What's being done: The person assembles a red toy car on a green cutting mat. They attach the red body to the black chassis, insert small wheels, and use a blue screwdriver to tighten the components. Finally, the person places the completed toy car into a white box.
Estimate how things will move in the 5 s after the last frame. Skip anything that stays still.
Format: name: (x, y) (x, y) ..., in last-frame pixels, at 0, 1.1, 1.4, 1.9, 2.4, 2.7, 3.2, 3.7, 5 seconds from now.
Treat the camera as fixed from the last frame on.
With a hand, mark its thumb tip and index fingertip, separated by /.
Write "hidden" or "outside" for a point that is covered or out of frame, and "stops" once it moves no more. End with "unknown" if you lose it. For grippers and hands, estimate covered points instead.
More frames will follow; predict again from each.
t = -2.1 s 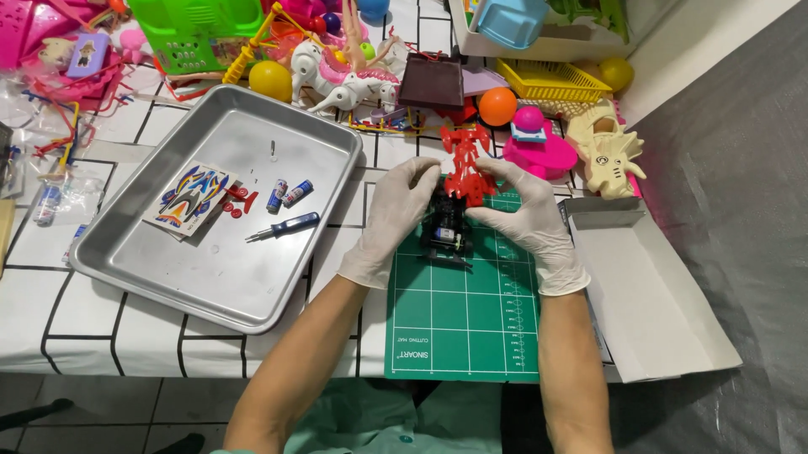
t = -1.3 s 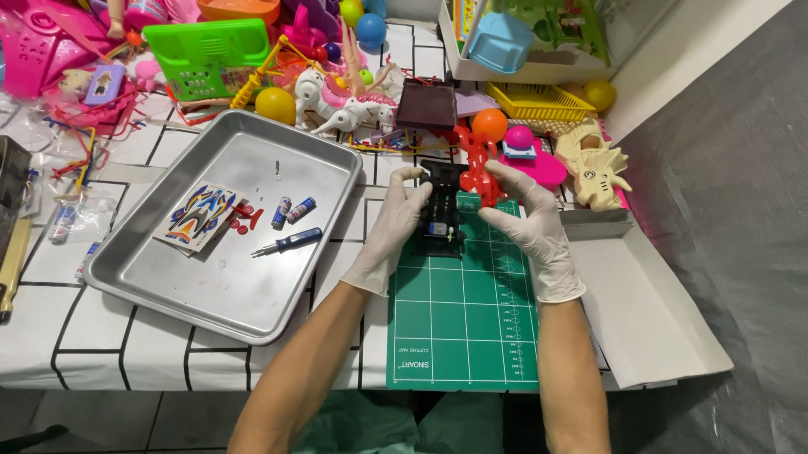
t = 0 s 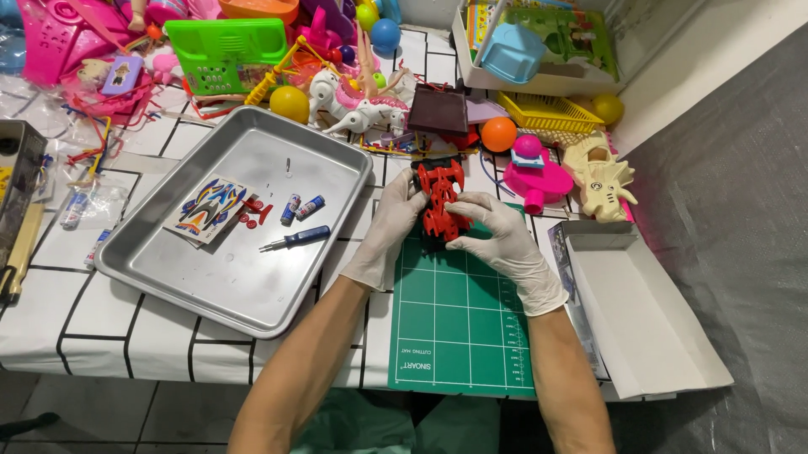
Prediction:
red toy car body: (441, 201) (436, 194) (443, 191) (445, 189) (444, 191) (440, 192) (473, 221) (384, 145) (445, 190)
black toy car chassis: (437, 207) (434, 200) (440, 197) (444, 196) (443, 198) (439, 199) (470, 227) (387, 155) (447, 199)
blue and yellow sticker sheet: (208, 208) (208, 208) (208, 208) (208, 208) (208, 208) (208, 208) (208, 208) (208, 208) (244, 157)
left hand: (436, 185)/(437, 170) (426, 188)/(434, 160) (435, 188)/(436, 155) (458, 203)/(450, 178) (458, 202)/(449, 188) (457, 208)/(446, 192) (486, 239)/(475, 214) (394, 158)/(381, 134) (456, 202)/(437, 184)
right hand: (444, 245)/(445, 207) (442, 236)/(440, 203) (442, 233)/(447, 199) (449, 228)/(453, 192) (448, 226)/(450, 195) (446, 227)/(447, 197) (481, 194)/(483, 172) (525, 221)/(521, 198) (268, 187)/(245, 159)

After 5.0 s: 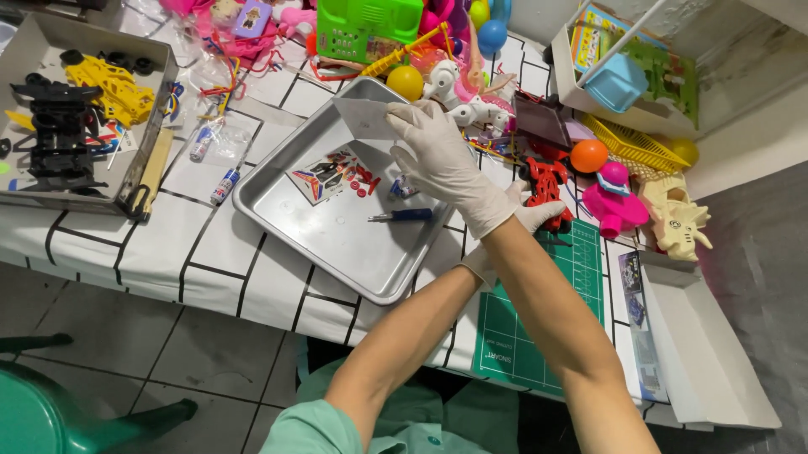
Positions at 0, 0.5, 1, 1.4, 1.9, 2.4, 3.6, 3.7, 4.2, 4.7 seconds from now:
red toy car body: (547, 190) (539, 184) (515, 171) (534, 174) (540, 173) (548, 172) stops
black toy car chassis: (547, 199) (536, 193) (522, 191) (534, 184) (539, 182) (545, 180) (552, 181) stops
left hand: (561, 203)/(534, 184) (558, 197)/(532, 178) (548, 182)/(535, 178) (555, 179)/(534, 173) (568, 185)/(541, 170) (575, 187)/(542, 167) (582, 186)/(543, 161) stops
right hand: (394, 152)/(385, 120) (334, 169)/(328, 161) (520, 161)/(530, 141) (573, 208)/(585, 199) (569, 204)/(579, 201) (575, 206)/(586, 201) (577, 210)/(595, 201) stops

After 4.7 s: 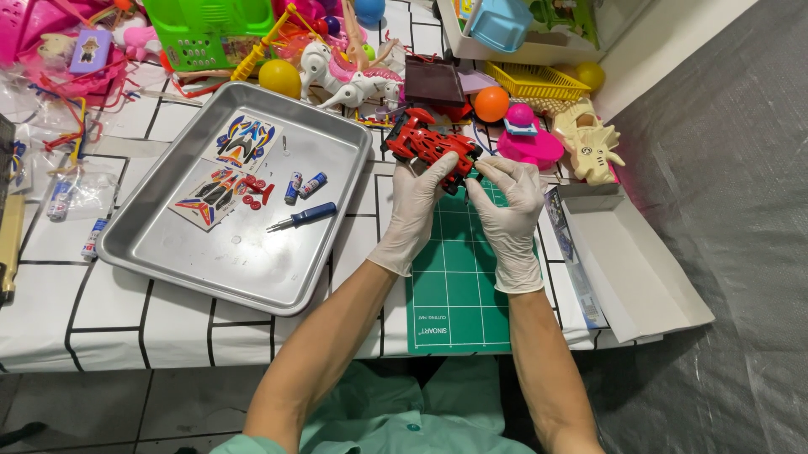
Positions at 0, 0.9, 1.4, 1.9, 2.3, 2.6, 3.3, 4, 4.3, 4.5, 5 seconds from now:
red toy car body: (433, 145) (430, 147) (426, 150) (415, 151) (423, 144) (415, 144) (430, 145) (433, 144) (429, 146) (429, 149) (431, 154)
black toy car chassis: (434, 154) (432, 156) (428, 159) (419, 161) (426, 154) (418, 154) (430, 156) (431, 154) (426, 154) (426, 157) (429, 162)
small red T-shaped part: (265, 193) (265, 193) (265, 193) (265, 193) (265, 193) (320, 185) (465, 164) (457, 173) (452, 178) (449, 178) (456, 180)
left hand: (459, 151)/(428, 135) (449, 146)/(427, 138) (428, 156)/(414, 159) (420, 152)/(408, 156) (428, 151)/(412, 152) (419, 152)/(407, 150) (439, 151)/(425, 139) (446, 156)/(429, 140) (445, 159)/(428, 144) (439, 161)/(426, 148) (439, 161)/(426, 150)
right hand: (465, 177)/(475, 165) (479, 175)/(490, 158) (281, 207)/(268, 192) (253, 194)/(244, 187) (270, 168)/(263, 155) (249, 194)/(241, 187) (468, 174)/(462, 159) (455, 179)/(454, 168) (449, 180)/(448, 172) (448, 184)/(446, 175) (459, 178)/(454, 169)

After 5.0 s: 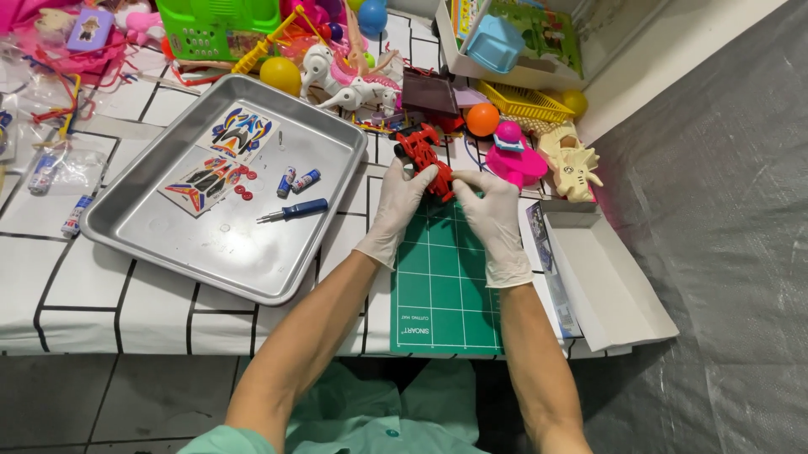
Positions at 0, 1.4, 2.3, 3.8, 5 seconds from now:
red toy car body: (427, 159) (433, 169) (455, 200) (449, 200) (449, 200)
black toy car chassis: (424, 166) (433, 179) (455, 209) (447, 210) (447, 210)
small red roller wheel: (246, 195) (246, 195) (474, 244) stops
small red roller wheel: (240, 189) (240, 189) (240, 189) (241, 188) (444, 250)
left hand: (435, 166)/(422, 155) (442, 175)/(424, 164) (472, 227)/(472, 214) (241, 183)/(247, 175) (446, 258)/(440, 231)
right hand: (453, 183)/(449, 174) (304, 192)/(291, 182) (479, 242)/(473, 230) (488, 235)/(484, 227) (445, 257)/(447, 247)

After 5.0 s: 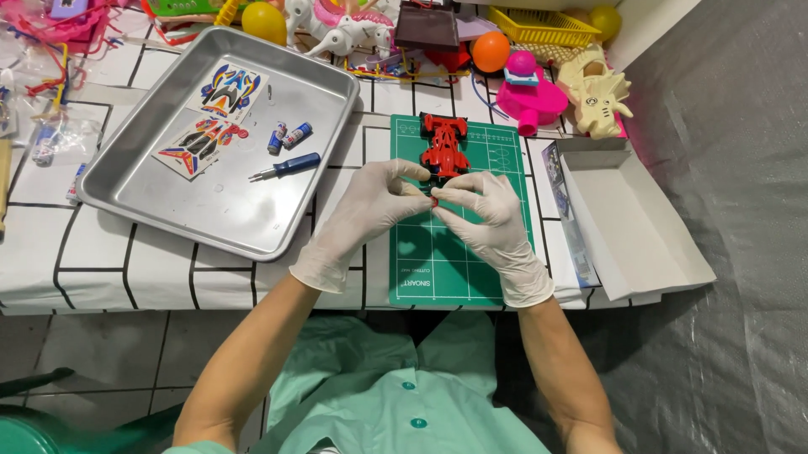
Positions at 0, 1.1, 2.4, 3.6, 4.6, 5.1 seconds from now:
small red roller wheel: (434, 201) (419, 192) stops
small red roller wheel: (244, 134) (244, 134) (244, 134) (422, 114) (470, 120) (468, 122)
left hand: (434, 208)/(429, 180) (416, 202)/(415, 194) (396, 198)/(399, 185) (418, 113)/(421, 115) (462, 125)/(457, 107) (457, 128)/(458, 117)
right hand: (434, 207)/(433, 196) (426, 198)/(423, 187) (435, 194)/(430, 170) (445, 127)/(446, 108) (473, 126)/(469, 109) (471, 128)/(465, 116)

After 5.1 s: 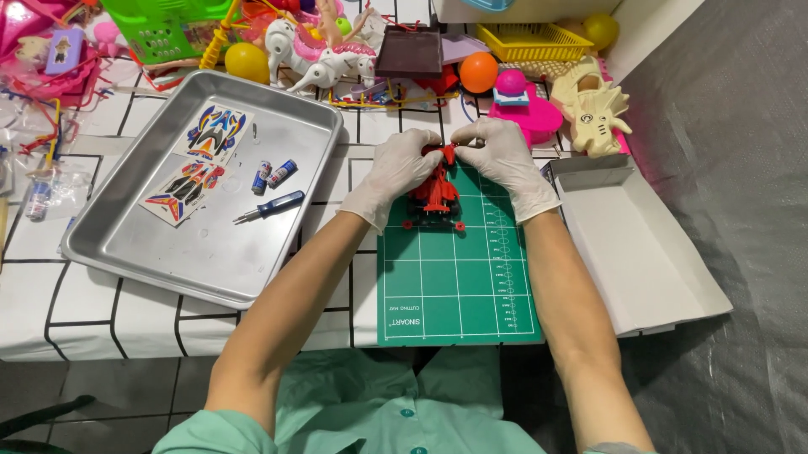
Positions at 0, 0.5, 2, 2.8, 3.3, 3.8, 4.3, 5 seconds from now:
small red roller wheel: (220, 170) (220, 170) (340, 149) (408, 127) (400, 146) stops
left hand: (441, 154)/(443, 142) (379, 107)/(385, 96) (337, 151)/(341, 130) (382, 114)/(378, 109) (385, 112)/(399, 131) (376, 108)/(391, 131) (379, 111)/(393, 134) (381, 115)/(395, 131)
right hand: (458, 152)/(450, 140) (465, 144)/(464, 129) (389, 158)/(385, 151) (409, 134)/(406, 124) (397, 145)/(397, 135) (397, 148)/(396, 140) (408, 147)/(403, 139) (402, 148)/(395, 138)

